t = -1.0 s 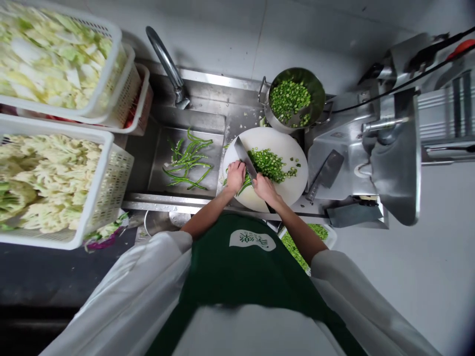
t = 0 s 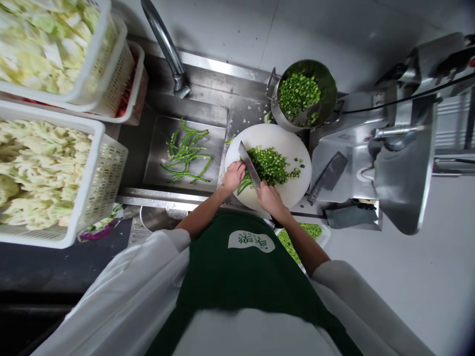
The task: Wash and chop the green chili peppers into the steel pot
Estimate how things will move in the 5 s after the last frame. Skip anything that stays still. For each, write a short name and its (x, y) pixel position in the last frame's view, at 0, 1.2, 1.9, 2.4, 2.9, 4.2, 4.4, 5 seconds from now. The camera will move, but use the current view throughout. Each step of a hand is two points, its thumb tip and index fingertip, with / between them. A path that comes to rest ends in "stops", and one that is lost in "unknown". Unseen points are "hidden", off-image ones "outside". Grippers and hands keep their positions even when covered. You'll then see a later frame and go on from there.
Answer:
black-handled cleaver: (250, 166) (247, 160) (246, 161) (243, 162) (241, 162) (248, 163) (246, 164) (244, 162)
small bunch of stemmed green chilies: (244, 182) (241, 173) (243, 179) stops
left hand: (244, 170)/(247, 168) (244, 187)/(250, 188) (241, 171)/(242, 171) (241, 172)/(244, 171) stops

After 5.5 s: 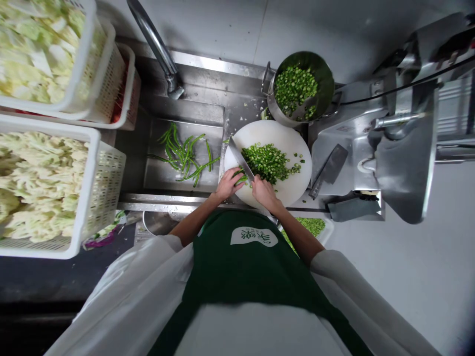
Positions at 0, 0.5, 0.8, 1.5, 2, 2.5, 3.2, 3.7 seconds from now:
small bunch of stemmed green chilies: (241, 178) (243, 179) (243, 181) (240, 180) (240, 181) (239, 180) (238, 181) (225, 176)
left hand: (244, 182)/(245, 176) (243, 177)/(245, 176) (242, 177)/(245, 176) (241, 178)/(242, 174) (240, 179)/(243, 177) (239, 179)/(242, 177) (245, 183)/(241, 171) (229, 171)/(230, 170)

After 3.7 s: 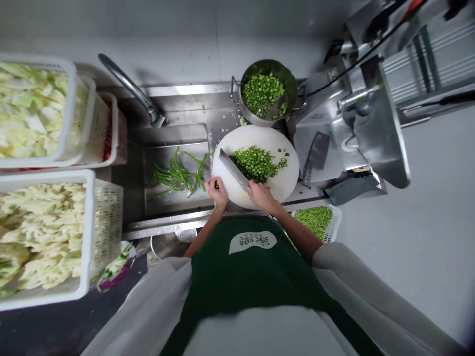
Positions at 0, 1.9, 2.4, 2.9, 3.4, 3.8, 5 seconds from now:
black-handled cleaver: (237, 173) hidden hidden hidden (223, 215) (254, 200) (258, 187)
left hand: (220, 179)/(221, 178) (76, 317)/(82, 319) (75, 298)/(80, 290) unknown

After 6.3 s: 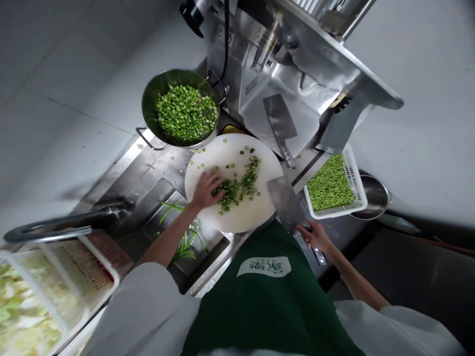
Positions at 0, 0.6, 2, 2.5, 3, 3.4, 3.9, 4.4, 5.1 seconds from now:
black-handled cleaver: (289, 209) (259, 208) (284, 188) (293, 202) (285, 211) (280, 215) (264, 214) (242, 198) (274, 176)
pile of chopped green chili: (237, 186) (233, 191) (234, 178) (245, 174) (238, 184) (232, 191) (243, 194) (239, 187) (250, 169)
left hand: (223, 188)/(225, 177) (237, 208)/(227, 190) (201, 169)/(197, 158) (236, 186)/(237, 175) (241, 179)/(245, 171) (227, 223)/(220, 199) (246, 215)/(247, 192) (246, 197)/(242, 183) (186, 152)/(190, 145)
right hand: (296, 226)/(304, 231) (262, 227)/(269, 236) (283, 209)/(293, 220) (294, 223)/(301, 233) (292, 234)/(296, 237) (282, 235)/(288, 242) (262, 234)/(266, 242) (237, 223)/(241, 226) (280, 201)/(283, 203)

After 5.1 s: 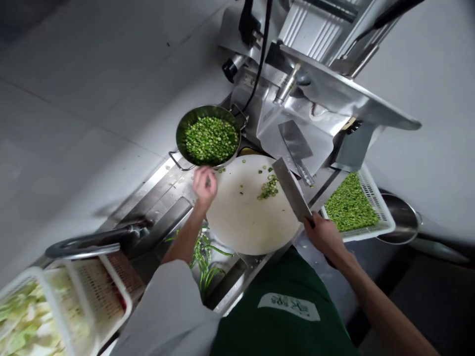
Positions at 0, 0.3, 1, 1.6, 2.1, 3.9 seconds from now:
black-handled cleaver: (294, 193) (293, 182) (291, 191) (274, 199) (257, 200) hidden
pile of chopped green chili: (269, 187) (269, 187) (266, 188) (271, 190) (252, 217) hidden
left hand: (211, 171)/(214, 165) (247, 184)/(239, 171) (254, 173)/(246, 160) (279, 188)/(270, 174) (239, 208)/(246, 201) outside
right hand: (303, 218)/(306, 221) (306, 204)/(306, 203) (303, 213)/(308, 220) (277, 220)/(279, 225) (285, 238)/(270, 220) unknown

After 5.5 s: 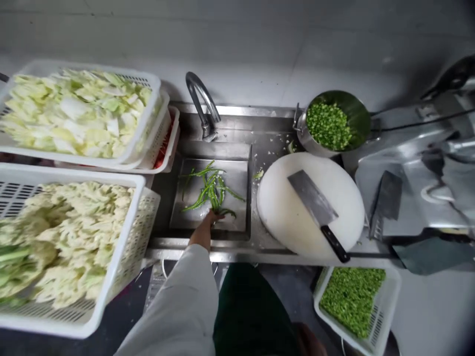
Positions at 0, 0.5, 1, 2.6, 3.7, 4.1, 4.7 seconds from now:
bunch of whole green chilies: (211, 191) (211, 191) (195, 214) (206, 215) (205, 201) (205, 204) (197, 194)
right hand: (295, 325)/(288, 324) (219, 222)/(206, 211) (204, 211)/(206, 208) (229, 177)/(228, 180) unknown

